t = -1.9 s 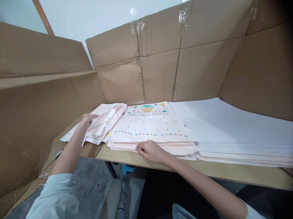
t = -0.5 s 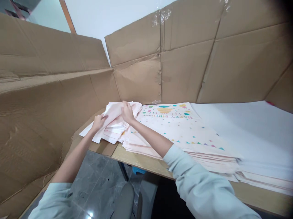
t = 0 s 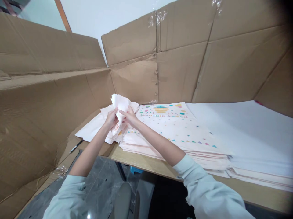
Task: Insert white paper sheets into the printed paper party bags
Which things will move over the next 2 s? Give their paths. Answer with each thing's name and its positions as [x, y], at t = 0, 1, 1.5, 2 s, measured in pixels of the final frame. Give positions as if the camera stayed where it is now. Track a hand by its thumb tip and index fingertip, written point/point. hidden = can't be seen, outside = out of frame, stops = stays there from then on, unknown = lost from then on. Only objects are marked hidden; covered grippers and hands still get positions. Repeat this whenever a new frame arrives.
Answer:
bundle of printed party bags: [120, 109] [125, 117] [122, 118] [120, 110]
left hand: [119, 108]/[121, 111] [129, 128]/[127, 124] [137, 123]/[136, 122] [109, 104]/[108, 103]
right hand: [119, 112]/[125, 106] [136, 124]/[137, 120] [136, 118]/[139, 118] unknown

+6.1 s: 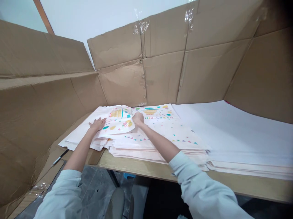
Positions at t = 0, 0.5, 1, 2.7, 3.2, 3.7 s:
printed birthday party bag: [119, 122] [150, 121] [131, 107] [134, 134] [143, 137] [134, 127]
bundle of printed party bags: [112, 120] [116, 123] [102, 124] stops
left hand: [105, 120]/[106, 118] [119, 118]/[117, 113] [93, 104]/[93, 105] [108, 147]/[104, 141] [117, 126]/[119, 124] [112, 125]/[103, 120]
right hand: [135, 119]/[135, 117] [188, 111]/[189, 110] [184, 108]/[183, 108] [157, 136]/[152, 125] [176, 130]/[171, 128] [163, 129]/[164, 128]

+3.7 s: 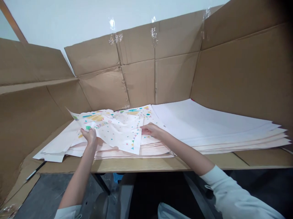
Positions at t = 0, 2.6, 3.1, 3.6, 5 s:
printed birthday party bag: [114, 129] [111, 130] [108, 131] [115, 127] [112, 129]
left hand: [93, 130]/[85, 125] [123, 146]/[122, 141] [136, 136]/[135, 134] [144, 134]/[142, 131] [143, 132]/[142, 131]

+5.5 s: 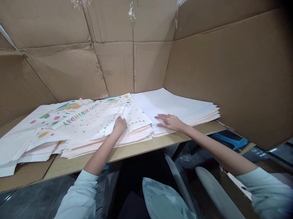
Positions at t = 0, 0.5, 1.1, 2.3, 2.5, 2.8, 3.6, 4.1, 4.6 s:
white paper sheet: [168, 106] [168, 106] [170, 105] [173, 102] [172, 102] [173, 102] [188, 102] [211, 117] [175, 105]
left hand: [123, 121]/[123, 121] [123, 121]/[123, 121] [125, 118]/[125, 117] [153, 113]/[153, 114] [153, 113]/[155, 112] [154, 114]/[153, 113] [156, 102]/[151, 98] [149, 101]/[149, 101] [124, 95]/[125, 96]
right hand: [158, 124]/[155, 117] [157, 122]/[155, 117] [159, 116]/[156, 115] [162, 115]/[160, 117] [162, 115]/[160, 116] [162, 116]/[160, 116] [168, 109]/[170, 111] [157, 117]/[152, 115] [182, 133]/[175, 130]

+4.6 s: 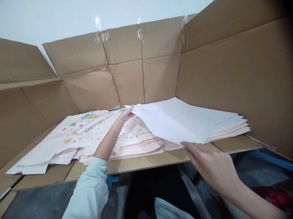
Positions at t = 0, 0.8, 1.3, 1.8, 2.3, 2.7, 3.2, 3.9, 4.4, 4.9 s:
white paper sheet: [181, 120] [171, 119] [179, 125] [168, 122] [163, 124] [161, 124] [161, 128] [161, 128] [160, 129] [158, 130]
left hand: [134, 107]/[135, 108] [117, 127]/[115, 127] [110, 117]/[110, 118] [119, 124]/[119, 125] [115, 136]/[116, 136] [111, 138]/[113, 139] [115, 138]/[116, 136] [120, 136]/[121, 135] [123, 134]/[124, 135] [122, 136]/[123, 134]
right hand: [193, 149]/[185, 145] [167, 139]/[157, 134] [198, 144]/[180, 138] [145, 142]/[137, 135] [136, 144]/[131, 138] [130, 143]/[126, 137] [122, 144]/[120, 141] [136, 141]/[132, 136] [139, 140]/[136, 139] [141, 143]/[138, 139]

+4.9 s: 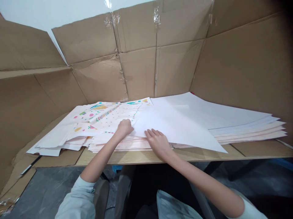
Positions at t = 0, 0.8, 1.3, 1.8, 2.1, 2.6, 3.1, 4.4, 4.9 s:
printed birthday party bag: [110, 119] [112, 119] [108, 118] [105, 118] [102, 118] [107, 119] [107, 120] [117, 119] [122, 122]
white paper sheet: [169, 125] [164, 119] [165, 124] [165, 131] [158, 132] [164, 136] [165, 137] [164, 139] [174, 137]
left hand: [130, 129]/[130, 127] [135, 119]/[136, 118] [136, 116]/[137, 116] unknown
right hand: [150, 137]/[146, 133] [205, 122]/[206, 125] [193, 125]/[187, 121] [191, 134]/[186, 127] [181, 131]/[178, 125] [186, 133]/[183, 128] [188, 134]/[185, 129] [186, 133]/[183, 128] [193, 129]/[189, 125]

